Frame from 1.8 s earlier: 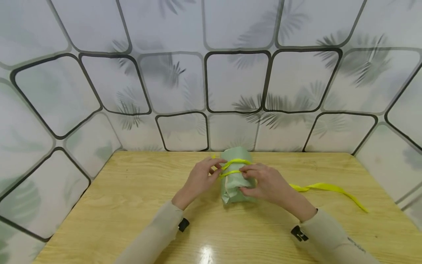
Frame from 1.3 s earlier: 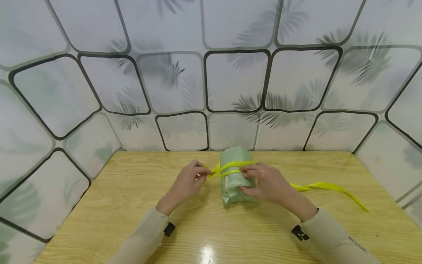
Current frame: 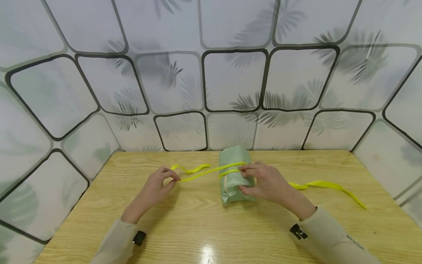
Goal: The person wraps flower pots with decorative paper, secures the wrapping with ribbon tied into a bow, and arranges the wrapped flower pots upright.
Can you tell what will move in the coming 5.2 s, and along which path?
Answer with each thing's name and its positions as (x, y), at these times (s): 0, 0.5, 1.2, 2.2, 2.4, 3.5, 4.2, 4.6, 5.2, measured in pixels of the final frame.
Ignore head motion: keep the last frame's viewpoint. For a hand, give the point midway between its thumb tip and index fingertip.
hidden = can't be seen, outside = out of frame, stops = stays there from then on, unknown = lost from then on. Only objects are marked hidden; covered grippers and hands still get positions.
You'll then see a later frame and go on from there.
yellow ribbon: (232, 166) (232, 165) (236, 171) (241, 167) (242, 167) (244, 170) stops
left hand: (178, 181) (201, 169) (233, 170) (237, 172) (237, 171) (239, 169) (234, 168) (229, 170) (230, 170)
right hand: (241, 183) (240, 183) (240, 183) (245, 164) (245, 168) (249, 166) (248, 172) (251, 179) (256, 180)

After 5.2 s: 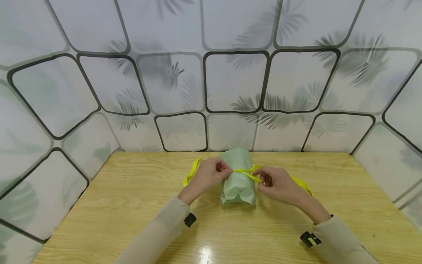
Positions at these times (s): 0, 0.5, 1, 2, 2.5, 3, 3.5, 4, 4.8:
right hand: (256, 181) (258, 182) (263, 181) (267, 174) (270, 173) (268, 181) (269, 186) (275, 186) (287, 182)

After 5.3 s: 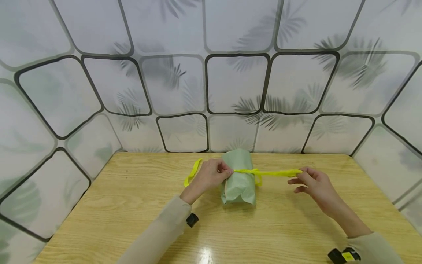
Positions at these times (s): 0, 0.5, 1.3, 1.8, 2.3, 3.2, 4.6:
right hand: (295, 174) (295, 166) (298, 166) (303, 169) (296, 178) (302, 179) (329, 177)

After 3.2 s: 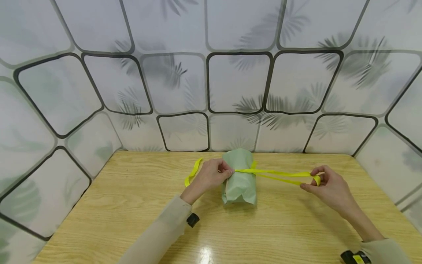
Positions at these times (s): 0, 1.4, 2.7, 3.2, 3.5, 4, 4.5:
yellow ribbon: (248, 171) (248, 171) (247, 172) (244, 171) (243, 172) (235, 172) (232, 172)
left hand: (232, 172) (232, 172) (232, 172) (232, 172) (232, 172) (227, 176) (220, 179)
right hand: (304, 180) (331, 177) (324, 180) (260, 173) (252, 172) (245, 175) (244, 176)

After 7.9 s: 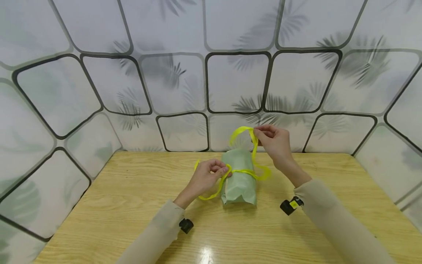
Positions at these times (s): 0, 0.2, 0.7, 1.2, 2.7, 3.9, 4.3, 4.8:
yellow ribbon: (245, 172) (245, 171) (229, 169) (228, 171) (227, 179) (232, 169) (234, 170) (237, 171)
left hand: (227, 170) (227, 170) (227, 169) (227, 166) (228, 166) (224, 162) (227, 160) (228, 161)
right hand: (254, 131) (242, 140) (231, 165) (231, 166) (230, 163) (238, 176) (241, 175) (248, 177)

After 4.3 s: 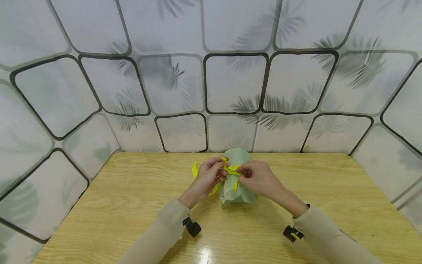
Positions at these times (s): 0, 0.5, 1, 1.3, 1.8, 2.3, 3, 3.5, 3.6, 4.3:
right hand: (239, 175) (246, 177) (251, 179) (255, 181) (260, 184) (268, 186) (275, 186) (279, 186) (280, 186) (288, 184)

